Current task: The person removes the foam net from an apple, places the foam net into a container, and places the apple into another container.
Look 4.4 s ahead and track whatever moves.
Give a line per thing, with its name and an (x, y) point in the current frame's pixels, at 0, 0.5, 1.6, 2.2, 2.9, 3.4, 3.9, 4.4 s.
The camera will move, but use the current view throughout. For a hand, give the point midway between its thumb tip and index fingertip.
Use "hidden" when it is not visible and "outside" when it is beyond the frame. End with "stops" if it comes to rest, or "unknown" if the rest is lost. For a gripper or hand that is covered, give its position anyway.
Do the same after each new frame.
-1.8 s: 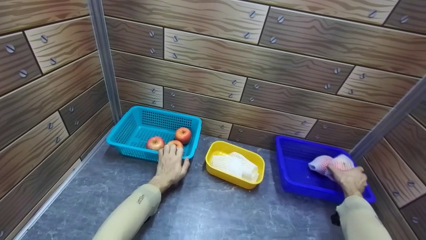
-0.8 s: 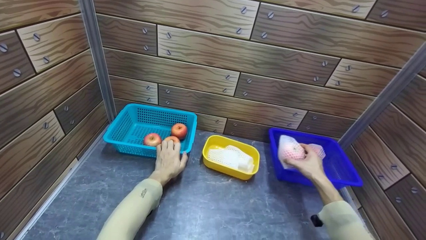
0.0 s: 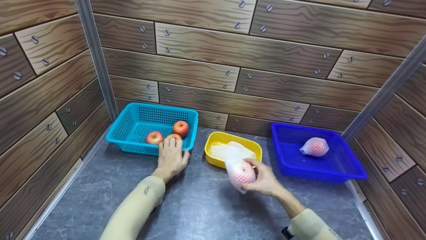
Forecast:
red-yellow apple: (243, 173) (229, 193) (227, 199) (231, 190) (239, 182) (240, 184) (239, 186) (234, 187)
white foam net: (240, 173) (227, 193) (223, 198) (228, 190) (235, 182) (236, 184) (235, 185) (232, 189)
left hand: (191, 148) (191, 148) (193, 151) (204, 156) (226, 179) (230, 184) (233, 186) (236, 191)
right hand: (248, 175) (235, 193) (229, 201) (235, 192) (243, 185) (242, 187) (242, 189) (240, 190)

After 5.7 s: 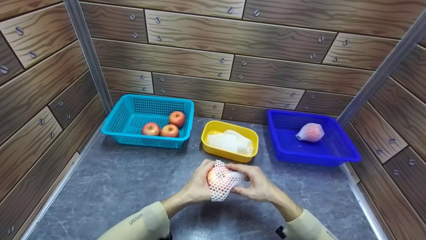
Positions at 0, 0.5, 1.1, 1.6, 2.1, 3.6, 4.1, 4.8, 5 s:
red-yellow apple: (219, 178) (217, 181) (215, 182) (214, 178) (210, 178) (200, 172) stops
white foam net: (224, 180) (222, 182) (222, 183) (223, 178) (227, 178) (221, 124) (218, 132) stops
left hand: (232, 181) (231, 183) (230, 183) (229, 180) (223, 176) (213, 173) stops
right hand: (234, 179) (234, 181) (233, 182) (237, 180) (243, 176) (240, 131) (235, 135) (232, 140) (233, 138)

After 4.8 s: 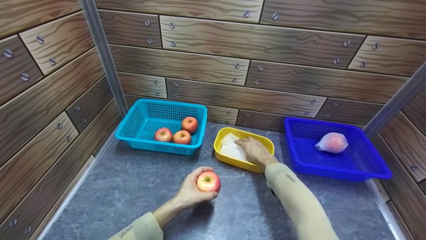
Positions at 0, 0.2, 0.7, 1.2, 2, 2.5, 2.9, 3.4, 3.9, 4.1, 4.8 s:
red-yellow apple: (208, 182) (208, 183) (207, 183) (210, 183) (203, 169) (178, 125) (172, 115) (167, 112) (174, 122) stops
left hand: (222, 184) (222, 184) (223, 184) (225, 184) (217, 169) (190, 125) (181, 116) (177, 114) (182, 126) (182, 128) (183, 118)
right hand: (246, 148) (247, 146) (257, 146) (296, 157) (305, 163) stops

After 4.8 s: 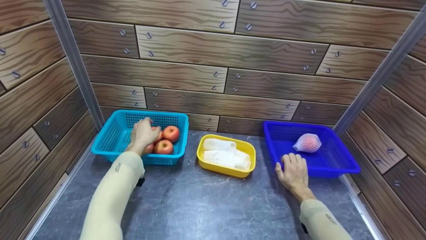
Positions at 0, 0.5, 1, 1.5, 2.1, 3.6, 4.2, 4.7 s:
pinkish-red apple: (310, 143) (310, 143) (310, 143) (310, 143) (310, 143) (303, 142) (302, 146) (301, 146)
white foam net: (308, 143) (308, 143) (308, 143) (308, 143) (308, 143) (300, 142) (299, 146) (298, 145)
left hand: (164, 128) (175, 142) (178, 155) stops
right hand: (285, 164) (285, 164) (284, 164) (284, 163) (283, 156) (307, 144) (306, 148) (305, 147)

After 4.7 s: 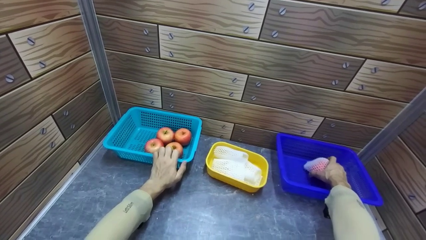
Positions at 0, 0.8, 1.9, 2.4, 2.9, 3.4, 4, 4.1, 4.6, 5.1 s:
pinkish-red apple: (320, 167) (312, 157) (252, 195) (233, 216) (234, 216) (238, 206) (242, 194) (242, 195) (240, 195) (236, 199)
white foam net: (317, 165) (307, 155) (248, 194) (230, 215) (230, 216) (234, 204) (238, 194) (239, 195) (236, 194) (233, 199)
left hand: (188, 162) (188, 162) (188, 162) (188, 162) (188, 163) (191, 164) (227, 191) (230, 193) (229, 196) (235, 201)
right hand: (324, 169) (313, 158) (253, 195) (237, 217) (237, 219) (241, 207) (244, 195) (244, 196) (242, 196) (240, 202)

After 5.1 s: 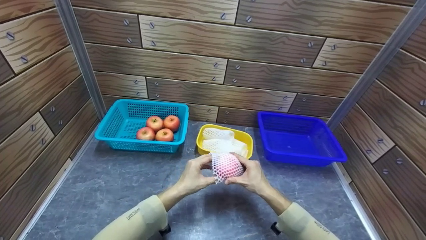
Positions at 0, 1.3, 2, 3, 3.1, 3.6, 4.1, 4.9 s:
pinkish-red apple: (228, 166) (213, 171) (203, 168) (201, 172) (201, 172) (202, 176) stops
white foam net: (226, 167) (222, 170) (223, 171) (239, 142) (240, 135) (237, 122) (228, 136) (229, 137)
left hand: (227, 170) (225, 174) (217, 170) (214, 174) (214, 174) (215, 177) stops
right hand: (231, 171) (230, 176) (238, 177) (252, 147) (254, 142) (252, 131) (245, 144) (246, 149)

